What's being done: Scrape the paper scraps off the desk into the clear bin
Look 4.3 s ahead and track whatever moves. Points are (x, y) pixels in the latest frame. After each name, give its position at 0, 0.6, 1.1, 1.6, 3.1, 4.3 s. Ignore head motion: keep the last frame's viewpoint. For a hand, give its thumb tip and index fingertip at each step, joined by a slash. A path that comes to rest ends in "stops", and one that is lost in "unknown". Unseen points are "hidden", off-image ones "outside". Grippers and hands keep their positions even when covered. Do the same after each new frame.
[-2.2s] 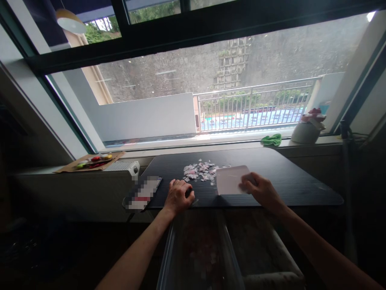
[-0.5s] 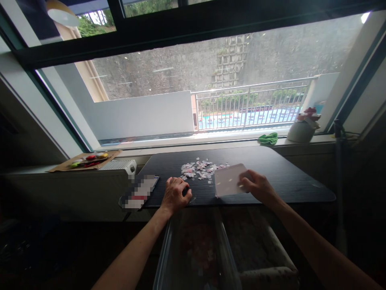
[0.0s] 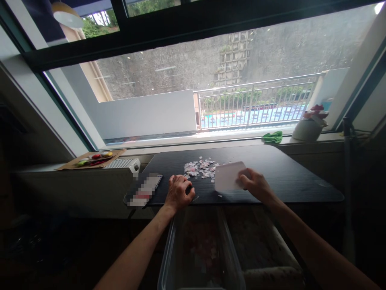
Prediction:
white plastic scraper card: (230, 176) (235, 179) (251, 181) (254, 187) (233, 171) (234, 172)
right hand: (238, 177)/(237, 178) (245, 179)/(243, 180) (263, 180)/(261, 180) (262, 185)/(262, 186) (240, 171)/(242, 171) (241, 172)/(244, 172)

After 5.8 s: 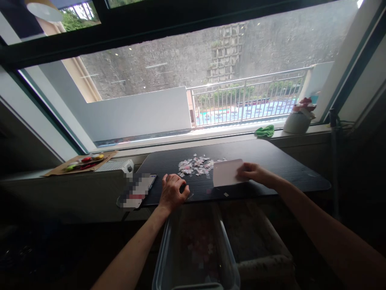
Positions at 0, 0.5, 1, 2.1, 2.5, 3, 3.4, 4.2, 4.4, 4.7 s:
white plastic scraper card: (229, 173) (237, 176) (242, 181) (217, 186) (229, 167) (223, 166) (224, 168) (216, 185) stops
right hand: (235, 175)/(236, 172) (245, 180)/(246, 176) (251, 182)/(251, 179) (224, 188)/(225, 186) (235, 170)/(235, 169) (229, 170)/(230, 169) (231, 173)/(231, 171) (224, 187)/(225, 185) stops

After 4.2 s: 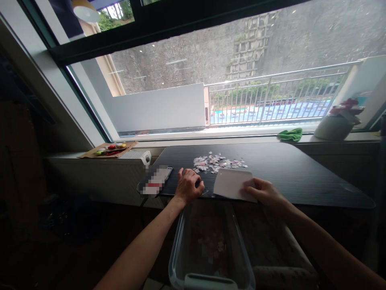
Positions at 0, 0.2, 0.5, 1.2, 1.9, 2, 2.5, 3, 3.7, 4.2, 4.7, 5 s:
white plastic scraper card: (233, 184) (236, 183) (235, 184) (228, 187) (227, 184) (228, 177) (225, 176) (223, 182) (231, 174) (232, 174) stops
left hand: (202, 182)/(200, 183) (202, 182)/(201, 183) (202, 182)/(200, 183) (202, 182)/(201, 183) (202, 182)/(201, 183) (201, 182)/(201, 183) (200, 180)/(200, 182) (199, 180)/(200, 182) (199, 202)/(207, 199) (202, 204)/(206, 196) (205, 202)/(207, 203) (204, 200)/(205, 203)
right hand: (242, 188)/(242, 186) (244, 187)/(245, 184) (244, 189)/(244, 187) (236, 190)/(237, 187) (235, 186)/(236, 184) (234, 181)/(237, 178) (231, 181)/(233, 179) (232, 186)/(232, 183) (240, 180)/(240, 177) (240, 179)/(240, 177) stops

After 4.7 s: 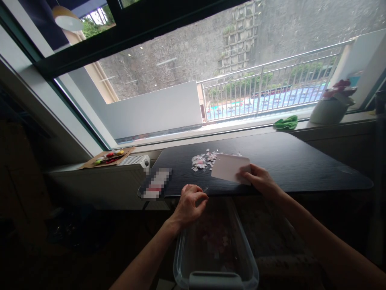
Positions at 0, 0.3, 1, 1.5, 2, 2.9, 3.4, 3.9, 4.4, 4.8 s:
white plastic scraper card: (230, 168) (232, 168) (256, 157) (253, 159) (246, 162) (246, 164) (258, 167) (259, 171) (259, 175) (256, 176)
left hand: (205, 200)/(208, 201) (204, 198)/(205, 201) (196, 178)/(196, 177) stops
right hand: (239, 173)/(238, 170) (239, 172)/(240, 169) (260, 160)/(260, 158) (258, 160)/(258, 159) (253, 163)/(252, 161) (253, 164)/(253, 159) (267, 168)/(265, 162) (268, 171)/(264, 166) stops

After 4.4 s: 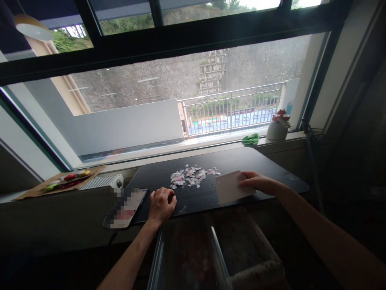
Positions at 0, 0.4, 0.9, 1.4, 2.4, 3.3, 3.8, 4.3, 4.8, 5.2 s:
white plastic scraper card: (232, 188) (229, 188) (209, 182) (217, 182) (232, 187) (211, 173) (206, 176) (207, 184) (206, 192) (206, 194)
right hand: (239, 187)/(235, 181) (238, 184)/(235, 179) (215, 180)/(215, 176) (223, 182)/(223, 178) (240, 185)/(236, 182) (217, 173)/(217, 170) (212, 176)/(212, 173) (213, 183)/(213, 180) (212, 190)/(212, 185) (213, 192)/(211, 187)

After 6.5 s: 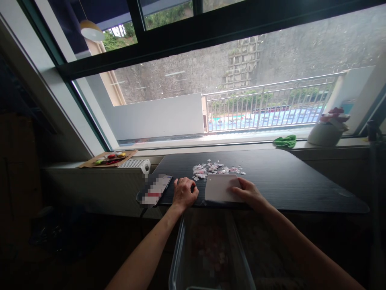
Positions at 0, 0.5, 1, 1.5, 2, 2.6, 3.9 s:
white plastic scraper card: (222, 188) (220, 191) (241, 176) (240, 178) (241, 181) (244, 180) (252, 182)
right hand: (229, 189)/(228, 183) (228, 191)/(227, 186) (247, 178)/(249, 174) (247, 179)/(248, 177) (250, 180)/(250, 179) (253, 180)/(252, 180) (261, 179)/(259, 177)

